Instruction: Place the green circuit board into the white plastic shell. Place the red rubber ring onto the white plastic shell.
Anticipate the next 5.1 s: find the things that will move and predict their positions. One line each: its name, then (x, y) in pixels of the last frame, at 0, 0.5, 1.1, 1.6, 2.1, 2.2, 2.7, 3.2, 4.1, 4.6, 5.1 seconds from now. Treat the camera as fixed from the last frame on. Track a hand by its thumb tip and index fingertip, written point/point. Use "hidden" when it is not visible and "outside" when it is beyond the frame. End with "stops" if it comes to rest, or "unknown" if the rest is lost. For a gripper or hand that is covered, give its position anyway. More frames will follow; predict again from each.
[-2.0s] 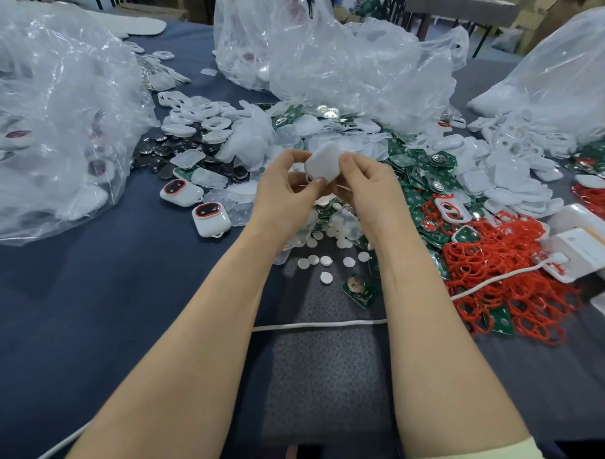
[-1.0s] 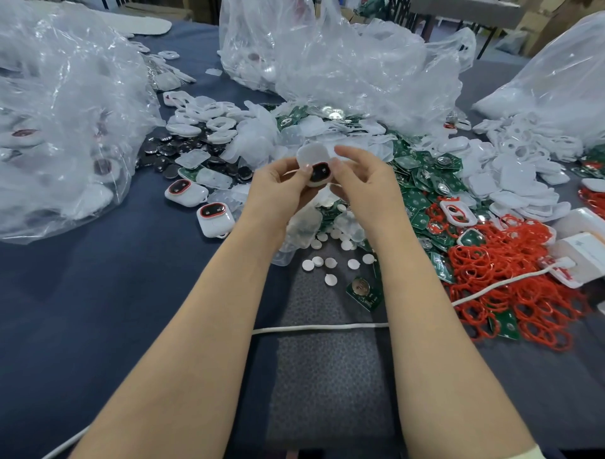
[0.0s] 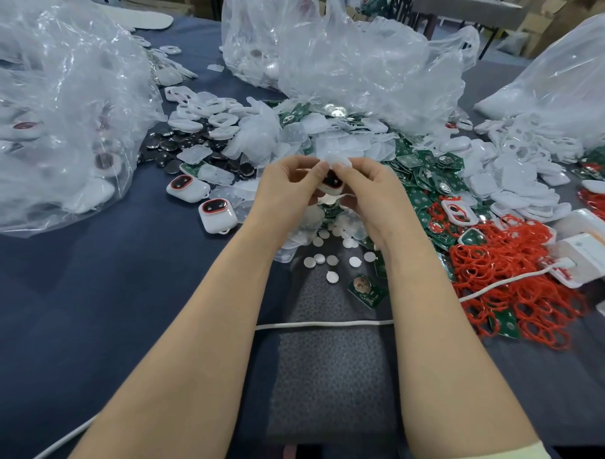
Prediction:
assembled white device with black face: (332, 175) (324, 171) (54, 33) (20, 152) stops
white plastic shell with red trim: hidden hidden (366, 177) (366, 177) (371, 170) (372, 168) (377, 160) (342, 162) hidden hidden (264, 165)
left hand: (325, 162)/(326, 166) (318, 150)/(319, 158) (9, 12)/(37, 36) outside (254, 77)/(261, 63) (298, 117)/(308, 102) (299, 153)/(308, 147) (334, 162)/(333, 160) (280, 161)/(281, 150) (287, 154)/(287, 145) (226, 154)/(221, 135)
right hand: (333, 163)/(328, 166) (333, 160)/(329, 165) (58, 40)/(74, 41) (63, 127)/(80, 118) (343, 139)/(341, 143) (363, 170)/(359, 168) (369, 159)/(378, 168) (354, 162)/(356, 156) (335, 168)/(325, 147) (334, 152)/(343, 152) (317, 155)/(313, 156)

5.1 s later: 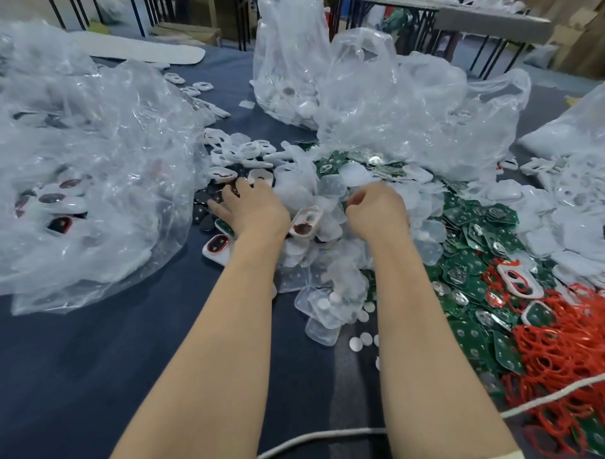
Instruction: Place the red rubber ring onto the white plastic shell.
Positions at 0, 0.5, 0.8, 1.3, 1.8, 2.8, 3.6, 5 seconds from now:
white plastic front shell: (260, 177) (308, 158) (339, 199) (337, 220) (341, 214) (334, 213) (374, 229) (379, 237)
red rubber ring: hidden hidden hidden hidden hidden (391, 199) (399, 226) (393, 223)
left hand: (261, 207)/(256, 184) (292, 148)/(289, 146) (344, 188)/(348, 190) (341, 214)/(325, 208) (339, 208)/(332, 199) (333, 211)/(325, 200) (368, 228)/(369, 214) (371, 223)/(393, 237)
right hand: (357, 208)/(351, 207) (383, 209)/(366, 206) (367, 223)/(375, 200) (426, 208)/(415, 201) (379, 213)/(382, 218) (401, 198)/(393, 194) (402, 227)/(405, 226) (393, 221)/(393, 222)

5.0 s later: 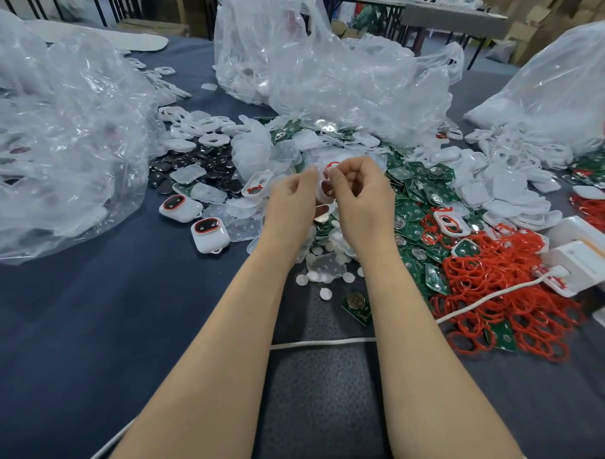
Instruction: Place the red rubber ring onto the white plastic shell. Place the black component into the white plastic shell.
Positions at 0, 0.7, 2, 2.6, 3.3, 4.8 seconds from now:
white plastic front shell: (321, 185) (314, 177) (325, 176) (317, 174) (282, 171) (327, 183)
red rubber ring: (332, 170) (329, 180) (328, 181) (319, 178) hidden hidden
left hand: (313, 173)/(334, 184) (303, 177)/(312, 168) (323, 185)/(328, 168) (312, 187)/(315, 166) (272, 156)/(286, 169) (322, 188)/(331, 173)
right hand: (332, 169)/(332, 170) (334, 177)/(332, 173) (334, 178)/(330, 182) (328, 168)/(329, 171) (303, 153)/(299, 165) (340, 174)/(340, 168)

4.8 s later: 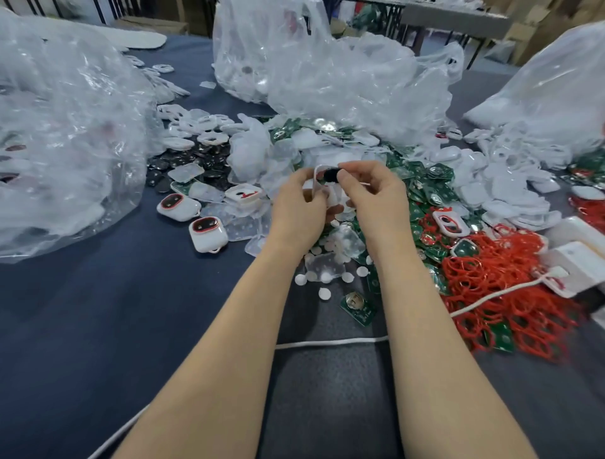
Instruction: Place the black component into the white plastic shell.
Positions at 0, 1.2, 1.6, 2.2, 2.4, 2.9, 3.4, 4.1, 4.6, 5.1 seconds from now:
white plastic front shell: (326, 183) (321, 183) (329, 183) (331, 190) (331, 194) (332, 190) (331, 191) (321, 190) stops
black oval component: (332, 175) (343, 172) (331, 178) (331, 184) (331, 186) (331, 182) (330, 183) (320, 178) (324, 179) (331, 190)
left hand: (321, 187)/(331, 172) (315, 183)/(319, 172) (326, 185)/(343, 173) (328, 170)/(335, 186) (324, 175)/(334, 188) (330, 187)/(335, 182) (323, 179)/(333, 179) (304, 173)/(322, 177) (309, 173)/(331, 177) (314, 177)/(335, 184)
right hand: (339, 173)/(340, 167) (347, 172)/(348, 165) (336, 174)/(342, 173) (331, 177)/(339, 171) (331, 181)/(337, 177) (340, 182)/(336, 172) (338, 181)/(338, 175) (324, 185)/(314, 164) (322, 186)/(327, 179) (322, 189)/(323, 181)

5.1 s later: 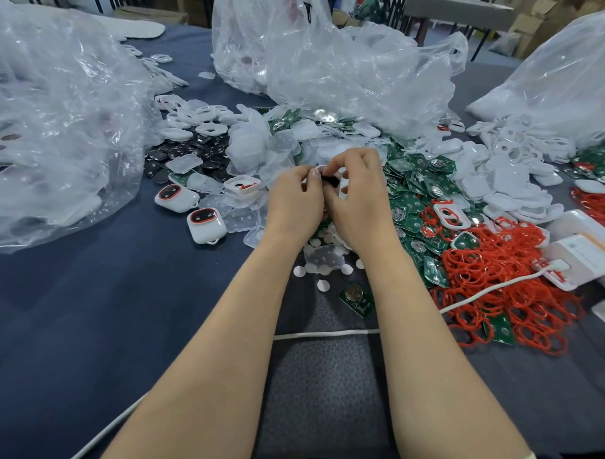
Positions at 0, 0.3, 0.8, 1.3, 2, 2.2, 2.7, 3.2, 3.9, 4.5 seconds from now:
white plastic front shell: (320, 182) (317, 178) (326, 179) (329, 177) (327, 181) (329, 183) (327, 183) (332, 180) (338, 169) (338, 178)
red rubber ring: hidden (317, 170) hidden hidden hidden hidden hidden hidden (339, 159) (331, 170)
black oval component: (331, 181) (341, 164) (324, 171) (329, 169) (327, 174) (328, 174) (328, 174) (329, 174) (339, 159) (331, 170)
left hand: (314, 168)/(335, 175) (301, 165)/(319, 166) (310, 164)/(329, 164) (320, 160)/(331, 166) (321, 170)/(328, 172) (321, 171)/(330, 175) (320, 173)/(326, 176) (324, 179)/(334, 170) (324, 178)/(335, 149) (328, 170)/(327, 167)
right hand: (322, 180)/(323, 172) (342, 161)/(344, 146) (327, 163)/(326, 160) (331, 161)/(338, 159) (331, 170)/(332, 167) (332, 171)/(332, 170) (331, 170)/(334, 170) (336, 175)/(342, 170) (348, 164)/(335, 164) (349, 164)/(340, 172)

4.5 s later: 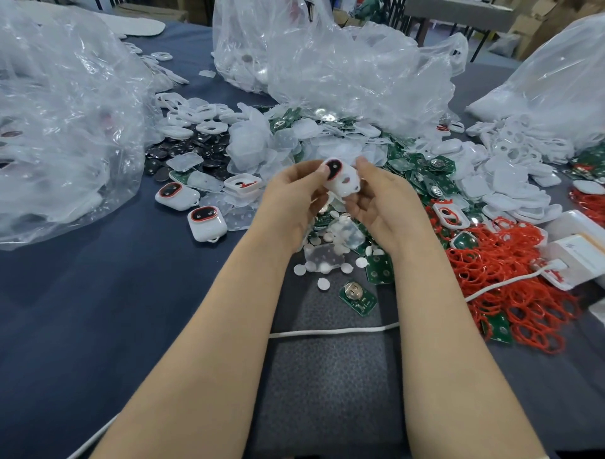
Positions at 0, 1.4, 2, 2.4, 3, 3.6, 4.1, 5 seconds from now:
white plastic front shell: (339, 177) (310, 178) (324, 173) (311, 170) (292, 167) (301, 173) (311, 175) (319, 170)
red rubber ring: (332, 169) (311, 169) (325, 162) (311, 162) (290, 160) (300, 165) (310, 168) (319, 162)
black oval component: (332, 169) (311, 169) (325, 162) (311, 162) (290, 160) (300, 166) (310, 169) (319, 163)
left hand: (329, 169)/(328, 166) (300, 147)/(303, 162) (312, 153)/(310, 159) (319, 152)/(339, 169) (287, 166)/(298, 156) (300, 166)/(309, 162) (308, 169)/(308, 164) (308, 168)/(314, 162)
right hand: (350, 163)/(341, 171) (317, 190)/(316, 195) (330, 179)/(332, 178) (316, 172)/(313, 167) (324, 232)/(314, 229) (323, 237)/(326, 231) (341, 165)/(346, 163) (339, 169)/(340, 157)

